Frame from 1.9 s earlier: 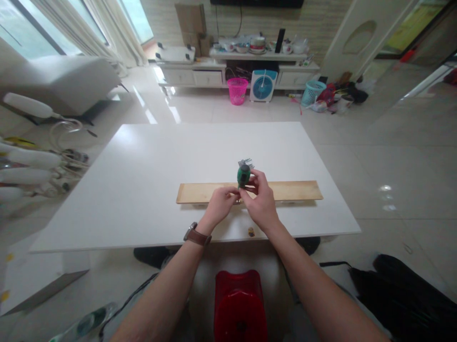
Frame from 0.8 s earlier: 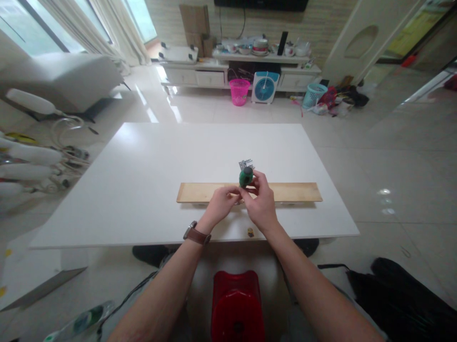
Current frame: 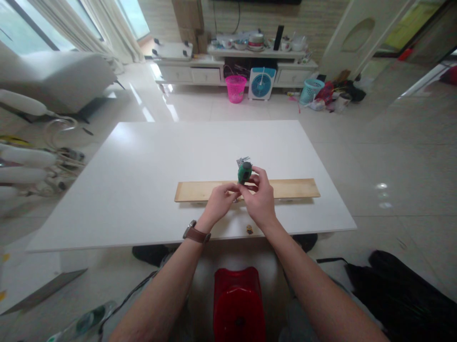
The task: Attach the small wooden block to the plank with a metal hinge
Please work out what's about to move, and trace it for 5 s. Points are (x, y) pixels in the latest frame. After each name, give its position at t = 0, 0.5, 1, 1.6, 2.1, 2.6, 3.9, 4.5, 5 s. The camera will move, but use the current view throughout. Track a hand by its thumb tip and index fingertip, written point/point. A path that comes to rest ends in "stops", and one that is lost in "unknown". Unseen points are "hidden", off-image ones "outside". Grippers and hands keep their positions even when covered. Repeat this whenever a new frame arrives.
green-handled screwdriver: (244, 174) (253, 176) (259, 175) (248, 176) (244, 176) (247, 180) (240, 175) (241, 172) (241, 171)
left hand: (240, 192)/(243, 193) (241, 195)/(244, 192) (233, 200)/(240, 199) (234, 198)/(237, 201) (235, 198)/(237, 201) (238, 194)/(243, 196) stops
right hand: (238, 184)/(246, 170) (241, 181)/(248, 171) (247, 180)/(255, 171) (239, 185)/(246, 172) (241, 185)/(243, 168) (236, 187)/(244, 170) stops

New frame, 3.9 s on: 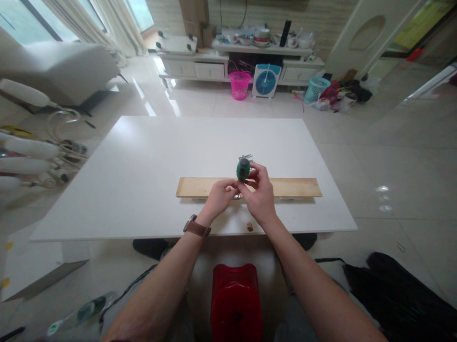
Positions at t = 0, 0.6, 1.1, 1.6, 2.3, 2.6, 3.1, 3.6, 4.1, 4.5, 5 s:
green-handled screwdriver: (243, 172) (244, 169) (244, 168) (246, 168) (246, 168) (248, 172) (248, 172) (248, 173) (247, 171) (263, 170) (245, 190)
left hand: (239, 189)/(241, 192) (241, 189)/(244, 190) (241, 188)/(243, 191) (242, 189)/(244, 191) (243, 190)/(243, 191) (243, 190)/(243, 192) (243, 190)/(243, 193) (244, 190)/(245, 192) (243, 190)/(243, 192) (231, 198)/(240, 193) (221, 203)/(231, 200)
right hand: (237, 182)/(247, 166) (242, 180)/(248, 165) (239, 180)/(249, 163) (240, 180)/(250, 164) (242, 180)/(250, 164) (238, 181)/(250, 168) (238, 181)/(249, 166) (238, 182)/(249, 166) (241, 180)/(248, 163) (253, 177)/(259, 161) (236, 191)/(240, 195)

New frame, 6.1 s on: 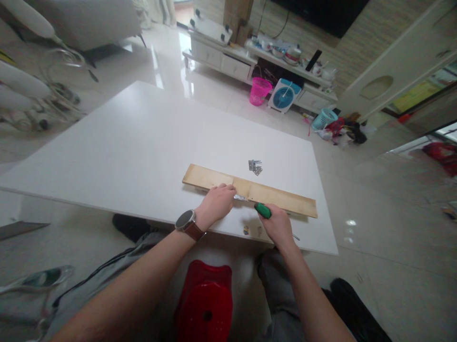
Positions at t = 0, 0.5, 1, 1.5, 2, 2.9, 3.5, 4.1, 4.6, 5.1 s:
green-handled screwdriver: (264, 211) (258, 220) (292, 195) (277, 186) (260, 183) (251, 179) stops
left hand: (229, 199)/(234, 199) (229, 200)/(234, 199) (229, 202)/(236, 199) (229, 205)/(234, 201) (227, 206)/(235, 196) (243, 193)/(251, 185) (230, 196)/(238, 195) (234, 195)/(240, 198) (234, 195)/(237, 198) (228, 202)/(240, 197)
right hand: (262, 212)/(259, 214) (263, 223)/(256, 222) (284, 196)/(286, 195) (269, 187)/(283, 182) (253, 186)/(263, 177) (251, 186)/(257, 170) (250, 185)/(258, 169) (253, 183)/(262, 170) (250, 185)/(258, 171) (253, 182)/(261, 167)

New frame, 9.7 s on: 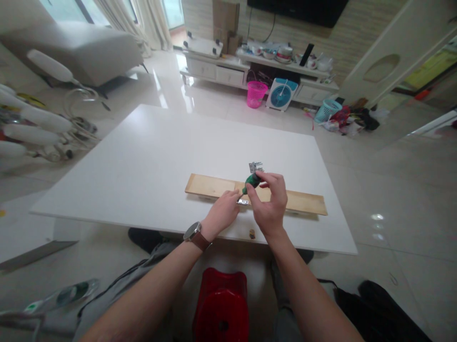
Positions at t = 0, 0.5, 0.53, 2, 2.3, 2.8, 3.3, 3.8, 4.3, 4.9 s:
left hand: (235, 205)/(244, 201) (234, 203)/(242, 202) (234, 203)/(242, 202) (241, 196)/(245, 199) stops
right hand: (251, 185)/(254, 174) (251, 184)/(256, 175) (251, 184)/(256, 174) (244, 188)/(251, 173) (241, 191)/(248, 179) (242, 193)/(246, 179) (241, 192)/(248, 187) (240, 192)/(246, 181) stops

